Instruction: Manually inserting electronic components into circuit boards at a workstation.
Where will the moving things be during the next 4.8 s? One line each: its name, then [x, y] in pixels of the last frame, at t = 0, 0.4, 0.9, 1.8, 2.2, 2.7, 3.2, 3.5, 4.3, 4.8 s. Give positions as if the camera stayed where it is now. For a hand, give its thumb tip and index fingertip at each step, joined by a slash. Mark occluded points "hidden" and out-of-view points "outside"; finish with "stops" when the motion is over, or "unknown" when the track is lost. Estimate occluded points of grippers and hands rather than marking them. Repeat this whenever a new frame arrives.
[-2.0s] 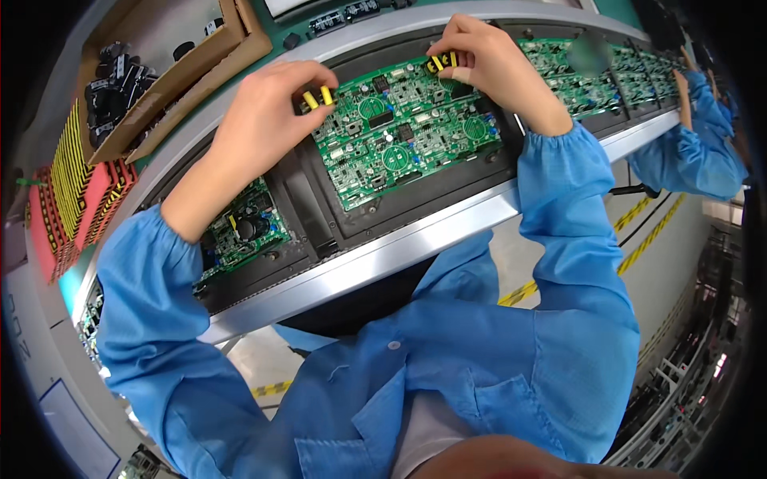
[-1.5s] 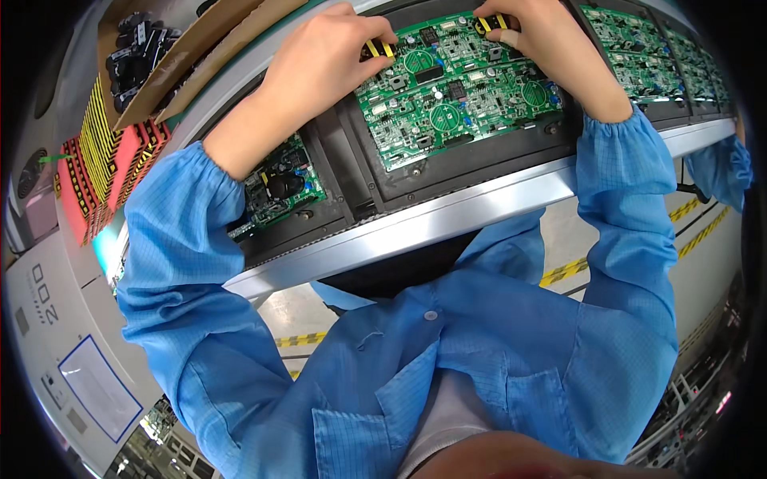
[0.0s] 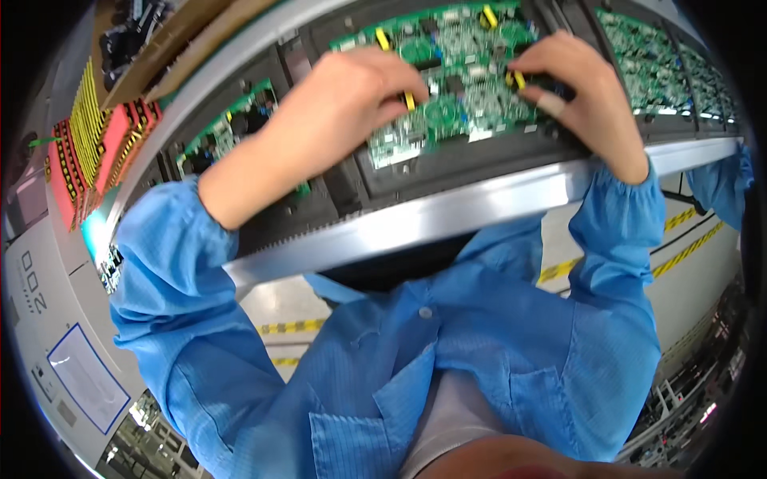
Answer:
black cylindrical capacitor: hidden hidden [138, 12] outside outside [529, 16] [517, 14] stops
black cylindrical capacitor: hidden hidden hidden outside outside [405, 35] [403, 31] [418, 39] [407, 33] [407, 33]
left hand: [407, 98]/[416, 81] [396, 109]/[411, 93] [154, 14]/outside outside outside [397, 52]/[417, 19] [392, 49]/[408, 19] [399, 52]/[428, 27] unknown
right hand: [536, 82]/[526, 51] [544, 67]/[539, 48] [490, 5]/outside unknown

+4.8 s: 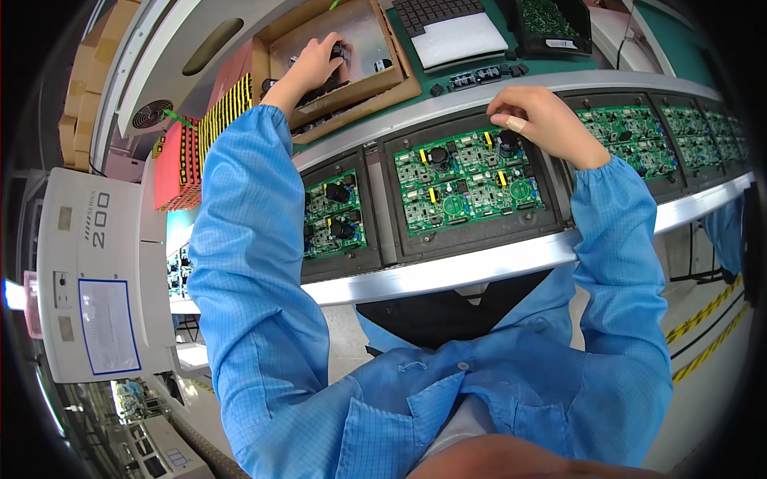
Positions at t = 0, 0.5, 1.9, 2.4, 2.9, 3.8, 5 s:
black cylindrical capacitor: [339, 51] [345, 41] [492, 167] [530, 184] [526, 185] [522, 191] [519, 183]
black cylindrical capacitor: hidden [341, 70] [411, 176] [443, 198] [450, 204] [453, 211] hidden
left hand: [341, 59]/[343, 39] [353, 48]/[353, 30] [415, 172]/[432, 152] [444, 215]/[449, 186] [448, 216]/[459, 191] [448, 226]/[457, 197] [464, 194]/[466, 185]
right hand: [498, 120]/[498, 111] [501, 116]/[500, 106] [514, 172]/[495, 155] [548, 193]/[526, 178] [542, 196]/[520, 178] [530, 207]/[509, 173] [576, 20]/[574, 12]

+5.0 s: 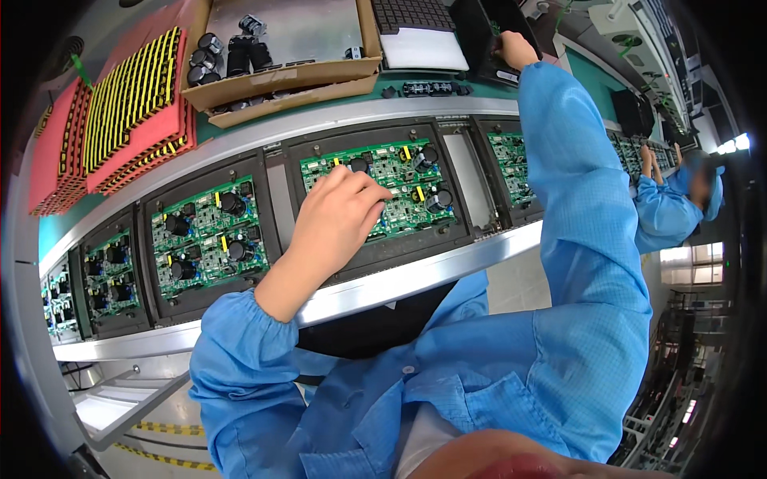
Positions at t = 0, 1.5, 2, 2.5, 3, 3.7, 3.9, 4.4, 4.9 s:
small green component: hidden [397, 221] [385, 229] [391, 228] [398, 226] [492, 206] hidden hidden hidden
small green component: hidden [433, 226] [557, 172] [556, 173] [554, 175] hidden hidden hidden hidden
left hand: [379, 208]/[384, 198] [389, 222]/[398, 215] [383, 233]/[382, 221] [385, 234]/[390, 217] [392, 232]/[399, 217] [475, 216]/[495, 201] [504, 186]/[517, 182] [503, 179]/[510, 177] [499, 175]/[506, 175]
right hand: [496, 52]/[496, 45] [449, 229]/[450, 222] [562, 174]/[561, 167] [559, 177]/[560, 169] [559, 178]/[560, 170] [562, 118]/[562, 116] [541, 90]/[537, 87] [542, 103]/[540, 97] [544, 104]/[542, 98]

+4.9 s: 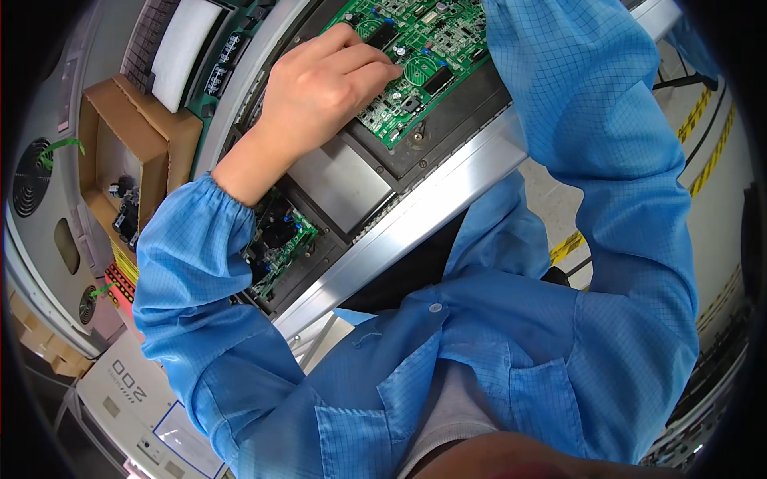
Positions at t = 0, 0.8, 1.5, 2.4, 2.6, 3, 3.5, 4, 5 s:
left hand: [380, 79]/[391, 70] [375, 85]/[385, 76] [348, 74]/[373, 52] [174, 43]/[169, 38] [174, 39]/[169, 32] [282, 5]/outside [365, 2]/outside outside [406, 35]/[411, 25]

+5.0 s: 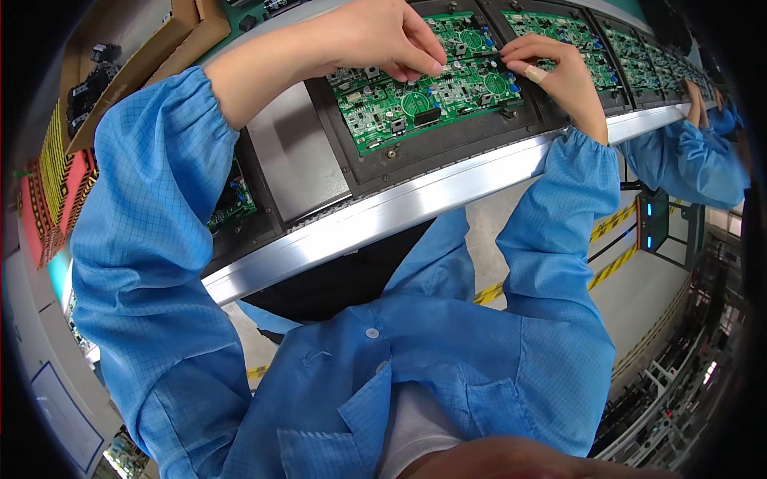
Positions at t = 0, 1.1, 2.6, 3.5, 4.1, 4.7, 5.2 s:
small black box component: hidden [457, 50] hidden hidden [420, 82] stops
yellow and black transformer: hidden hidden hidden [55, 173] [334, 39] [357, 47] [352, 53]
yellow and black transformer: hidden hidden hidden [50, 184] [313, 42] [342, 48] [336, 48]
yellow and black transformer: hidden hidden hidden [149, 14] [453, 30] [445, 29] [438, 29]
yellow and black transformer: hidden hidden hidden [127, 22] [466, 26] [458, 25] [452, 26]
left hand: [433, 72]/[435, 67] [465, 30]/[460, 28] [72, 184]/[62, 175] [59, 181]/[48, 178] [325, 51]/[331, 29] [354, 55]/[354, 40] [350, 55]/[351, 40]
right hand: [512, 66]/[509, 57] [469, 52]/[469, 23] [91, 187]/[81, 181] unknown

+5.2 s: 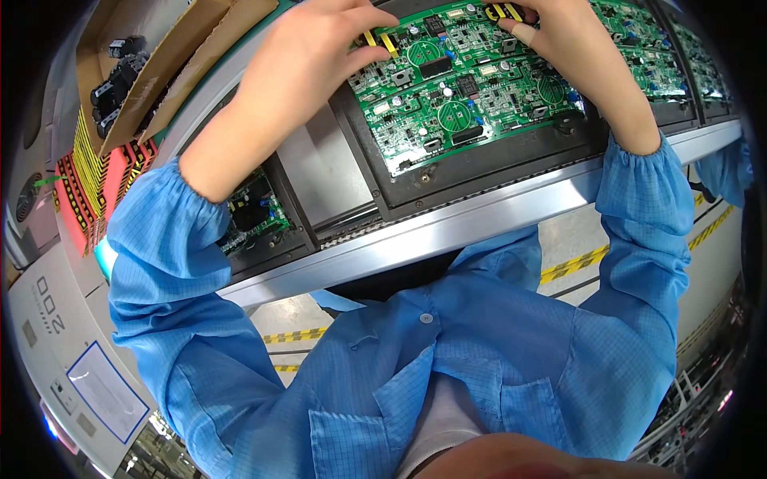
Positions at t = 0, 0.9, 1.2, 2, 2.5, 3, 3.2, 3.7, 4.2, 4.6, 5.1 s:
yellow and black transformer: [368, 40] [424, 109] stops
yellow and black transformer: [512, 12] [550, 57] [535, 75] stops
black cylindrical capacitor: hidden hidden hidden [116, 75] [124, 23] [424, 11] [436, 1] outside [525, 16] [534, 15] [532, 20]
black cylindrical capacitor: hidden hidden hidden hidden hidden hidden [146, 28] [236, 13] [420, 45] [418, 38] [424, 40]
left hand: [386, 48]/[385, 29] [420, 122]/[430, 101] [392, 114]/[416, 95] [115, 78]/[109, 62] [141, 29]/[139, 8] [149, 6]/outside [143, 28]/[158, 5] outside [415, 63]/[426, 29] [412, 58]/[423, 22] [392, 39]/[416, 0]
right hand: [512, 24]/outside [557, 73]/[547, 33] [548, 91]/[537, 58] [552, 39]/[538, 14] [433, 8]/outside [428, 42]/[385, 12] [453, 28]/outside [533, 5]/outside [535, 29]/[529, 1] [537, 24]/outside [528, 23]/outside

